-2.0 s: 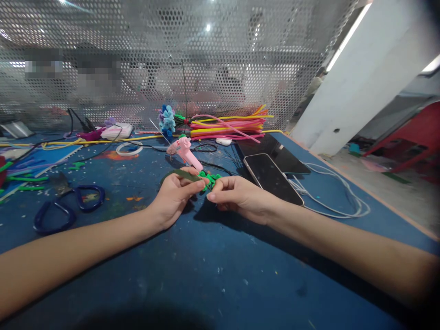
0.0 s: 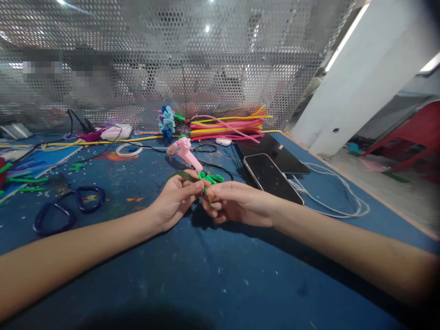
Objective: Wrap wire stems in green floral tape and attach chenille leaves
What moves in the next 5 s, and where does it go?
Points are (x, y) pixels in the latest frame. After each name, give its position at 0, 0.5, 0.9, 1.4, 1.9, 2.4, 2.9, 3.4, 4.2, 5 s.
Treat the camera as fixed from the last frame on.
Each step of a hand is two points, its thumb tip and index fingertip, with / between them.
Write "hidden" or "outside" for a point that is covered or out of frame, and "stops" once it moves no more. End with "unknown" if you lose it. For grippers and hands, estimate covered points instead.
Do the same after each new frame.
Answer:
wire stem wrapped in green tape: (205, 191) (208, 201) (211, 203) (220, 204) (216, 207) (217, 208) (218, 205) (218, 209) (220, 216) (224, 201)
green floral tape roll: (183, 175) (185, 176) (184, 175) (184, 176) (186, 177) (186, 177) (167, 186) (168, 186) (167, 186) (174, 174)
left hand: (208, 185)/(199, 179) (211, 189)/(202, 185) (209, 186)/(199, 182) (210, 188)/(201, 182) (213, 192)/(203, 186) (213, 192)/(201, 186) (209, 188)/(198, 180) (210, 188)/(204, 181) (209, 185)/(209, 184) (205, 184)/(202, 153)
right hand: (209, 193)/(213, 204) (203, 202)/(204, 207) (206, 198)/(208, 205) (206, 199)/(217, 208) (204, 203)/(215, 211) (203, 202)/(214, 207) (207, 201)/(213, 204) (209, 196)/(206, 204) (205, 204)/(215, 207) (206, 188)/(215, 196)

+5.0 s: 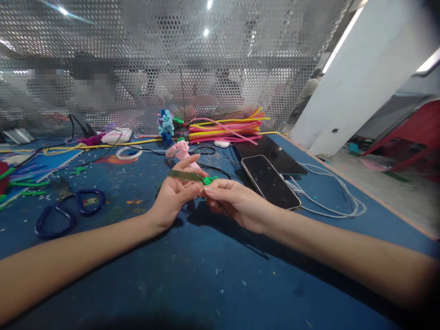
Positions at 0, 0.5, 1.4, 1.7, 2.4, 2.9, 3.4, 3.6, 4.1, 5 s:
wire stem wrapped in green tape: (220, 203) (220, 207) (221, 208) (221, 232) (221, 233) (226, 230) (233, 226) (229, 228) (237, 228) (234, 235)
green floral tape roll: (172, 177) (148, 200) (147, 200) (150, 200) (151, 200) stops
left hand: (202, 186)/(199, 156) (189, 202)/(185, 155) (203, 183)/(201, 186) (206, 190)/(204, 194) (210, 194)/(206, 198) (210, 195)/(207, 200) (212, 192)/(209, 194) stops
right hand: (203, 190)/(212, 198) (206, 195)/(212, 201) (201, 193)/(211, 204) (212, 205)/(197, 209) (213, 210)/(198, 216) (204, 206)/(213, 218) (205, 211)/(226, 207) (205, 196)/(206, 210) (205, 206)/(218, 212) (206, 203)/(210, 209)

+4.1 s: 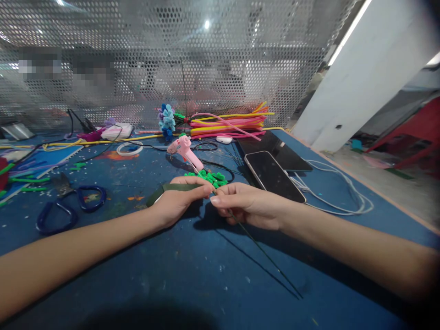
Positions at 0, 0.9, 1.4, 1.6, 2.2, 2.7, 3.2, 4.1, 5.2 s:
wire stem wrapped in green tape: (242, 225) (239, 233) (234, 238) (238, 234) (245, 235) (237, 242) (242, 238) (250, 239) (238, 242)
green floral tape roll: (156, 195) (155, 196) (156, 194) (156, 194) (158, 192) (159, 192) (160, 191) (161, 190) (164, 186)
left hand: (215, 189)/(214, 190) (215, 188)/(213, 190) (215, 185)/(213, 192) (215, 186)/(214, 190) (213, 186)/(214, 187) (214, 186)/(214, 189) (211, 180)/(213, 184) (212, 180)/(214, 184) (202, 174)/(203, 175)
right hand: (209, 203)/(222, 209) (210, 200)/(214, 206) (210, 195)/(203, 203) (210, 201)/(219, 205) (208, 202)/(219, 204) (209, 200)/(218, 203) (210, 195)/(214, 203) (211, 187)/(207, 201) (211, 211)/(224, 211)

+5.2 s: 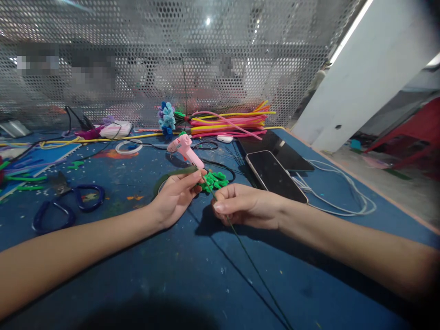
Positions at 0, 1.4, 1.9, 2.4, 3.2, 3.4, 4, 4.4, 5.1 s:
wire stem wrapped in green tape: (241, 244) (230, 246) (223, 243) (244, 244) (236, 247) (238, 248) (230, 247) (233, 249) (244, 246)
left hand: (204, 174)/(204, 174) (209, 182)/(207, 187) (207, 178)/(204, 185) (209, 180)/(206, 188) (204, 174)/(200, 182) (203, 174)/(199, 183) (206, 177)/(200, 186) (207, 178)/(201, 184) (212, 180)/(212, 178)
right hand: (213, 212)/(226, 212) (220, 213)/(210, 223) (213, 198)/(205, 209) (208, 199)/(221, 210) (218, 223)/(231, 225) (215, 224)/(233, 222) (216, 211)/(210, 219) (211, 213)/(229, 217) (211, 198)/(221, 206)

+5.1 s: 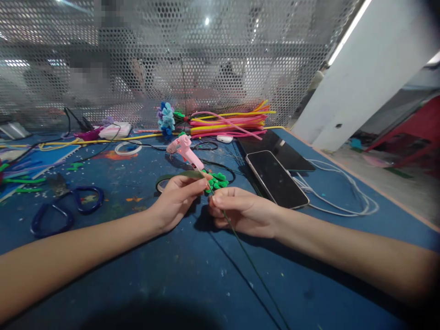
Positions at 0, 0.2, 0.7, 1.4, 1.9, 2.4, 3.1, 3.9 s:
wire stem wrapped in green tape: (244, 249) (253, 250) (248, 250) (241, 253) (247, 254) (246, 253) (251, 253) (253, 254)
left hand: (211, 182)/(211, 180) (210, 180)/(209, 182) (209, 180)/(210, 181) (211, 183)/(212, 187) (214, 183)/(211, 189) (211, 180)/(209, 182) (212, 180)/(211, 185) (209, 179)/(207, 181)
right hand: (211, 200)/(221, 208) (210, 200)/(221, 209) (213, 198)/(210, 206) (213, 199)/(207, 210) (207, 199)/(218, 204) (207, 194)/(206, 200) stops

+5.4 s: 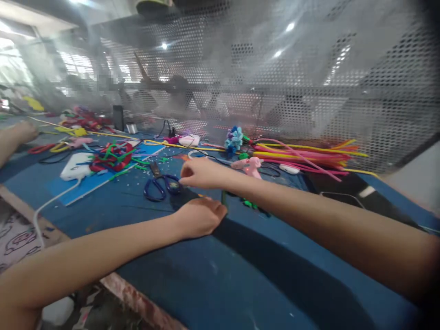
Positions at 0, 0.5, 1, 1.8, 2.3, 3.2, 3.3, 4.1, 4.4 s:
wire stem wrapped in green tape: (224, 216) (220, 217) (222, 204) (219, 198) (224, 204) (214, 186) (216, 186) (278, 208) (280, 206)
blue-handled scissors: (161, 183) (167, 169) (322, 233) (292, 237) (287, 236) (189, 172) (198, 179) stops
left hand: (219, 221)/(220, 226) (215, 216)/(215, 218) (218, 203)/(217, 203) (216, 197)/(213, 197) (221, 206)/(217, 208) (210, 187)/(213, 188) (212, 186)/(213, 188) (275, 211)/(269, 210) (276, 211)/(275, 208)
right hand: (184, 183)/(185, 186) (168, 173)/(175, 167) (313, 209)/(318, 264) (287, 209)/(279, 268) (279, 211)/(282, 263) (202, 179)/(198, 172) (217, 183)/(214, 181) (280, 211)/(278, 211) (285, 206)/(281, 211)

